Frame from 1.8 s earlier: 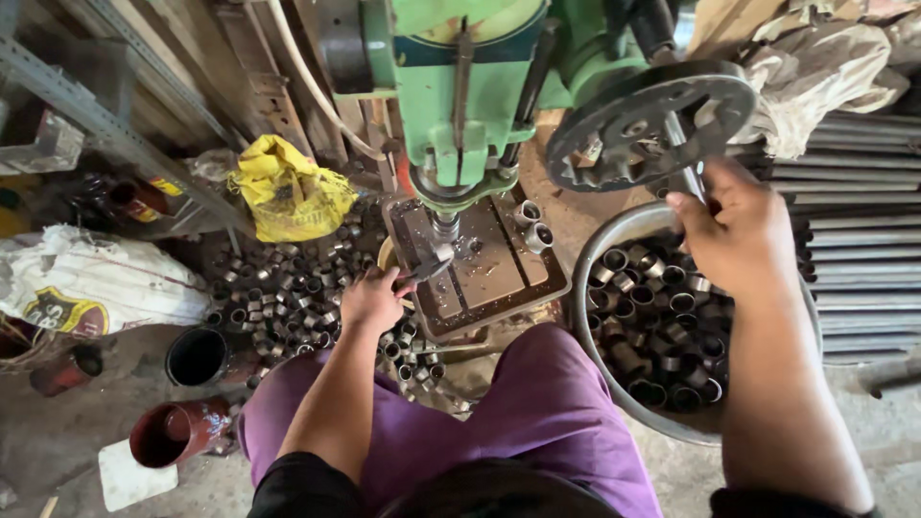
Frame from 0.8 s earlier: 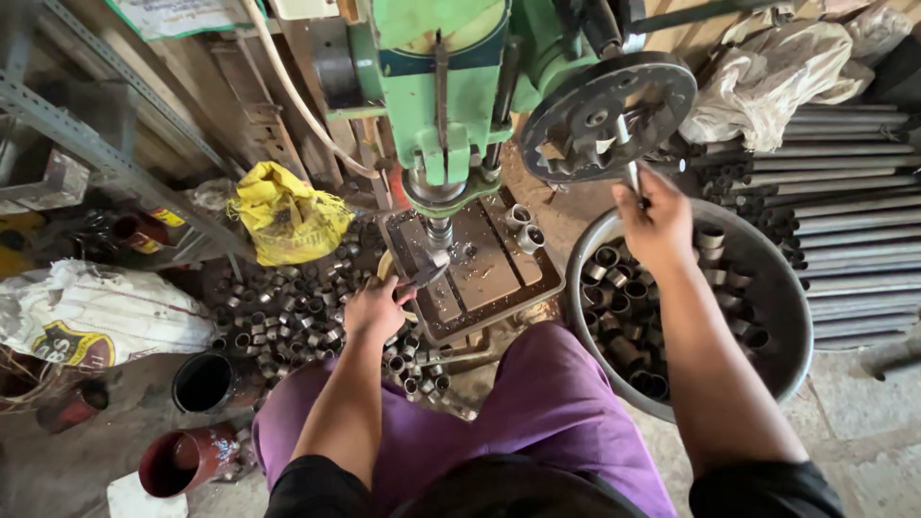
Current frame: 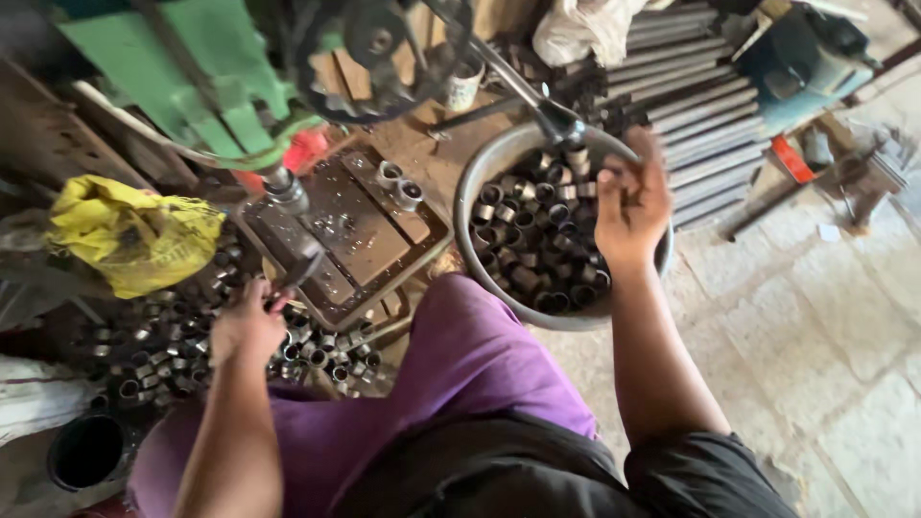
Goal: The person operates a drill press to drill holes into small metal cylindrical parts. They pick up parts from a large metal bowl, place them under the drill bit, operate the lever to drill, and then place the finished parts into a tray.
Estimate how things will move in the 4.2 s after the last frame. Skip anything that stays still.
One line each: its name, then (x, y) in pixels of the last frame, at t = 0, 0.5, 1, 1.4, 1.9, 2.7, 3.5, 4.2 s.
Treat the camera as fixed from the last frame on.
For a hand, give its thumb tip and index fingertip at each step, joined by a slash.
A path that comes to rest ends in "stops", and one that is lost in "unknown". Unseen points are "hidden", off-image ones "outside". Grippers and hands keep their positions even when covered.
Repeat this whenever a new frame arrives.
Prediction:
drill press feed wheel with levers: (377, 43) (377, 43) (377, 43) (377, 43) (377, 43) (377, 43) (432, 34) (438, 39)
red-handled pliers: (292, 276) (206, 363) (296, 320) (354, 305) (364, 304) (299, 275) stops
short metal sleeve: hidden hidden (510, 246) (436, 264) (416, 279) (313, 245) stops
left hand: (275, 308)/(269, 292) (218, 370)/(173, 357) (284, 352)/(288, 339) (335, 328)/(342, 307) (328, 326)/(329, 315) (299, 289)/(282, 278) stops
right hand: (607, 174)/(638, 139) (528, 274)/(539, 259) (510, 264)/(512, 231) (457, 242)/(437, 244) (424, 254)/(414, 262) (511, 170)/(500, 159) (483, 110)/(484, 69) (476, 116)/(477, 120)

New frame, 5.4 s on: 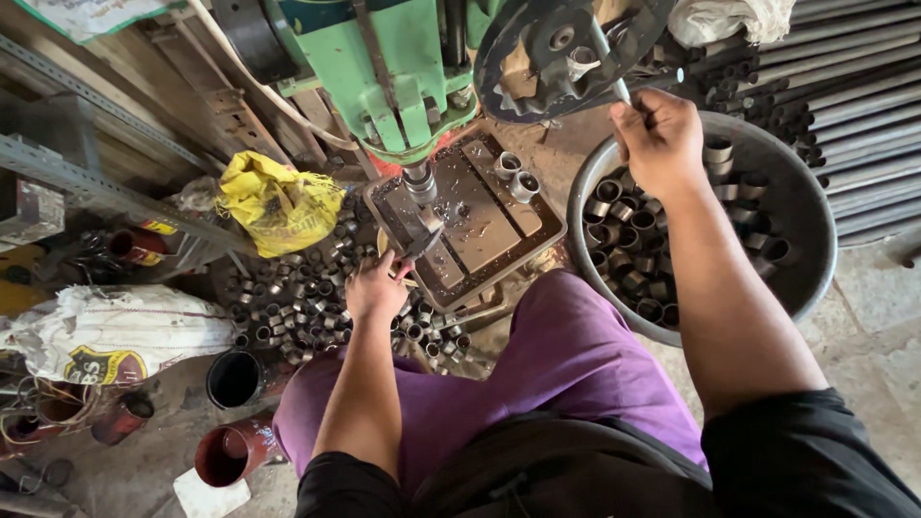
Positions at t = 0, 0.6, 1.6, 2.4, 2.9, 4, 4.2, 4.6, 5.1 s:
drill press feed wheel with levers: (573, 43) (575, 39) (600, 37) (581, 36) (596, 38) (590, 71) stops
red-handled pliers: (417, 249) (415, 249) (417, 251) (413, 253) (416, 252) (399, 267) (351, 291) (336, 321) (434, 296)
short metal sleeve: (430, 222) (428, 220) (435, 224) (432, 226) (435, 226) (423, 242) (372, 264) hidden hidden
left hand: (403, 268)/(393, 253) (406, 264)/(390, 258) (411, 265)/(395, 258) (408, 264)/(392, 257) (411, 268)/(394, 256) (377, 295)/(378, 283) (335, 338)/(331, 307) (336, 340)/(295, 324) (407, 323)/(411, 314)
right hand: (615, 103)/(616, 126) (608, 103)/(610, 122) outside (638, 114)/(628, 95) (644, 121)/(635, 97) (786, 211)/(826, 183) (729, 271)/(736, 259) (692, 312)/(711, 292) (684, 266)/(665, 266)

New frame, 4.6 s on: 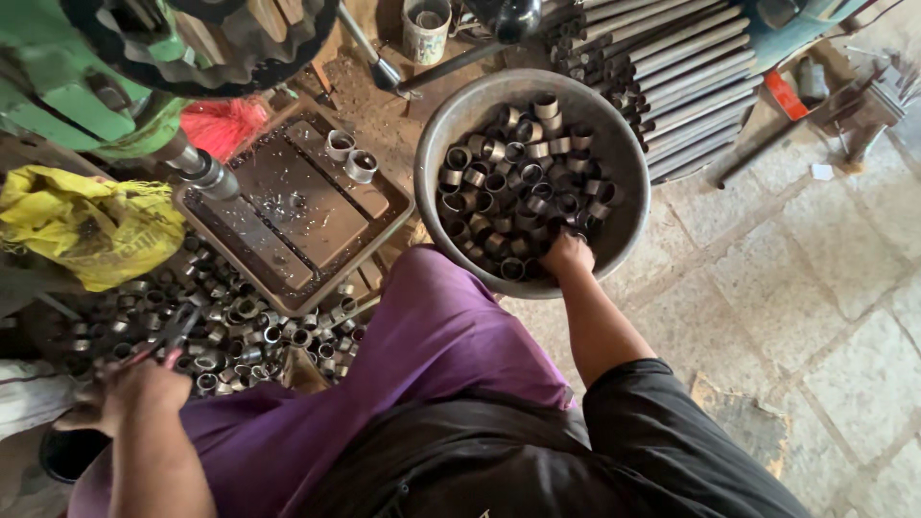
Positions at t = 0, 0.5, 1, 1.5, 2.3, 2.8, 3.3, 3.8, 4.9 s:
drill press feed wheel with levers: (209, 22) (209, 22) (209, 22) (209, 22) (209, 22) (209, 22) outside outside outside
red-handled pliers: (173, 334) (278, 286) (320, 280) (324, 273) (320, 270) (257, 256) stops
short metal sleeve: hidden (508, 221) (374, 239) (354, 246) (346, 239) (270, 221) stops
left hand: (176, 354)/(118, 349) (250, 320)/(254, 309) (309, 301)/(308, 279) (300, 307)/(307, 293) (295, 306)/(302, 285) (252, 270)/(231, 262) (247, 272)/(227, 258) (248, 267)/(229, 262) (251, 264)/(228, 258)
right hand: (541, 253)/(557, 231) (522, 211)/(508, 214) (389, 249)/(374, 214) (371, 257)/(348, 232) (367, 254)/(342, 220) (399, 146)/(398, 130) (446, 33)/outside (432, 37)/(421, 32) (408, 61)/(406, 50)

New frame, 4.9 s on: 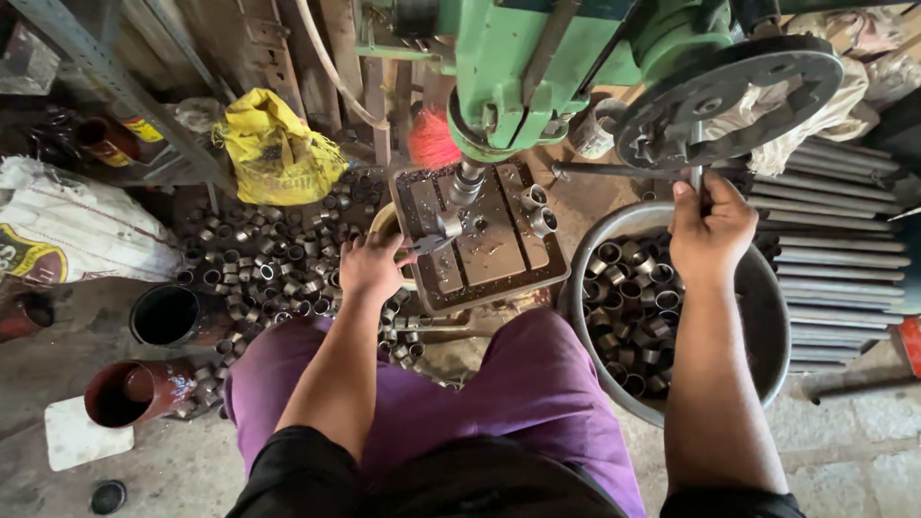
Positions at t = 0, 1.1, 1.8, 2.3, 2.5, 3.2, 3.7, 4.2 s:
right hand: (681, 185)/(683, 176) (672, 178)/(668, 189) (706, 70)/(690, 74) (716, 99)/(716, 92) (706, 185)/(706, 175) (696, 186)/(697, 187) (769, 206)/(811, 179) (781, 257)/outside

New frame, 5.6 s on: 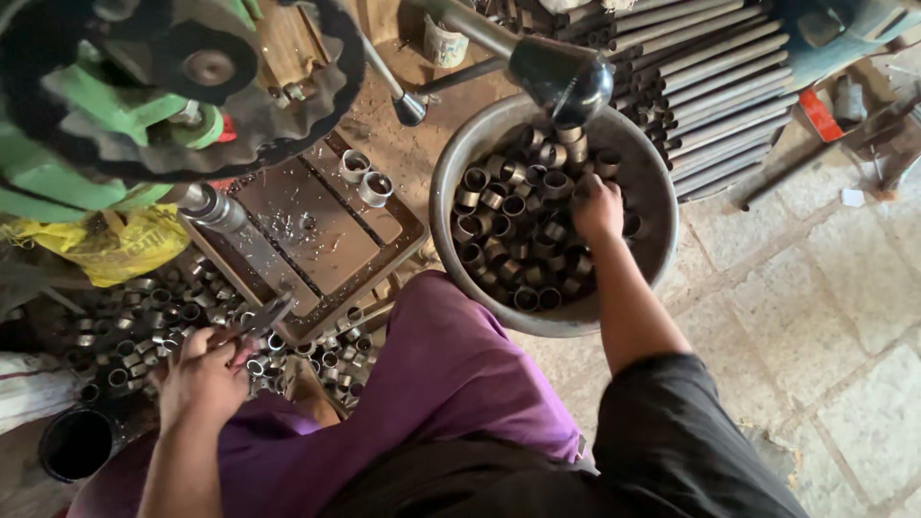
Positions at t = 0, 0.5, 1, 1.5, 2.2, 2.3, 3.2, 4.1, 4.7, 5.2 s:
drill press feed wheel with levers: (194, 69) (194, 69) (194, 69) (194, 69) (273, 53) (282, 50) (298, 50) (321, 48) (304, 45) (317, 33)
red-handled pliers: (256, 324) (323, 329) (308, 302) (275, 298) (239, 286) (240, 285) (246, 281) stops
short metal sleeve: (583, 189) (401, 257) (331, 264) (291, 266) (251, 253) (250, 252) (260, 247) stops
left hand: (241, 370)/(243, 349) (302, 352)/(318, 336) (290, 344)/(295, 325) (251, 324)/(238, 309) (232, 304)/(215, 299) (234, 304)/(216, 301) (239, 301)/(219, 291) stops
right hand: (579, 198)/(581, 182) (422, 256)/(427, 236) (352, 264)/(363, 255) (368, 253)/(373, 231) (415, 111)/(398, 85) (407, 124)/(390, 96) (413, 118)/(404, 111) (405, 130)/(400, 121) (384, 120)/(381, 114) (394, 117)/(392, 112)

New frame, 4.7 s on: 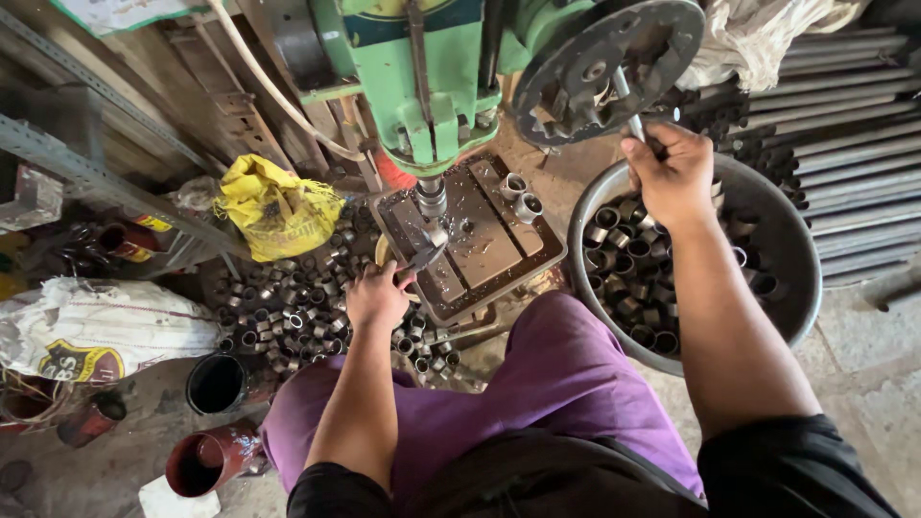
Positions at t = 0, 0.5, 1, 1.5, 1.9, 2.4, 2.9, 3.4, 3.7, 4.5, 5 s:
drill press feed wheel with levers: (607, 72) (622, 65) (632, 66) (642, 62) (655, 56) (671, 61) (655, 63) (625, 72) (624, 69) (617, 66) (576, 72)
left hand: (411, 275)/(395, 268) (414, 275)/(395, 272) (415, 277)/(397, 276) (418, 275)/(400, 271) (414, 276)/(402, 270) (416, 278)/(402, 274) (413, 281)/(399, 274) (412, 281)/(396, 273) (413, 280)/(395, 275) (412, 282)/(395, 276) (391, 297)/(382, 282)
right hand: (624, 142)/(623, 137) (633, 141)/(631, 136) (639, 141)/(637, 134) (637, 138)/(636, 137) (637, 134)/(636, 137) (710, 38)/(650, 36) outside (659, 140)/(654, 112) (657, 142)/(651, 114) (768, 141)/(768, 102) (806, 183)/(844, 133)

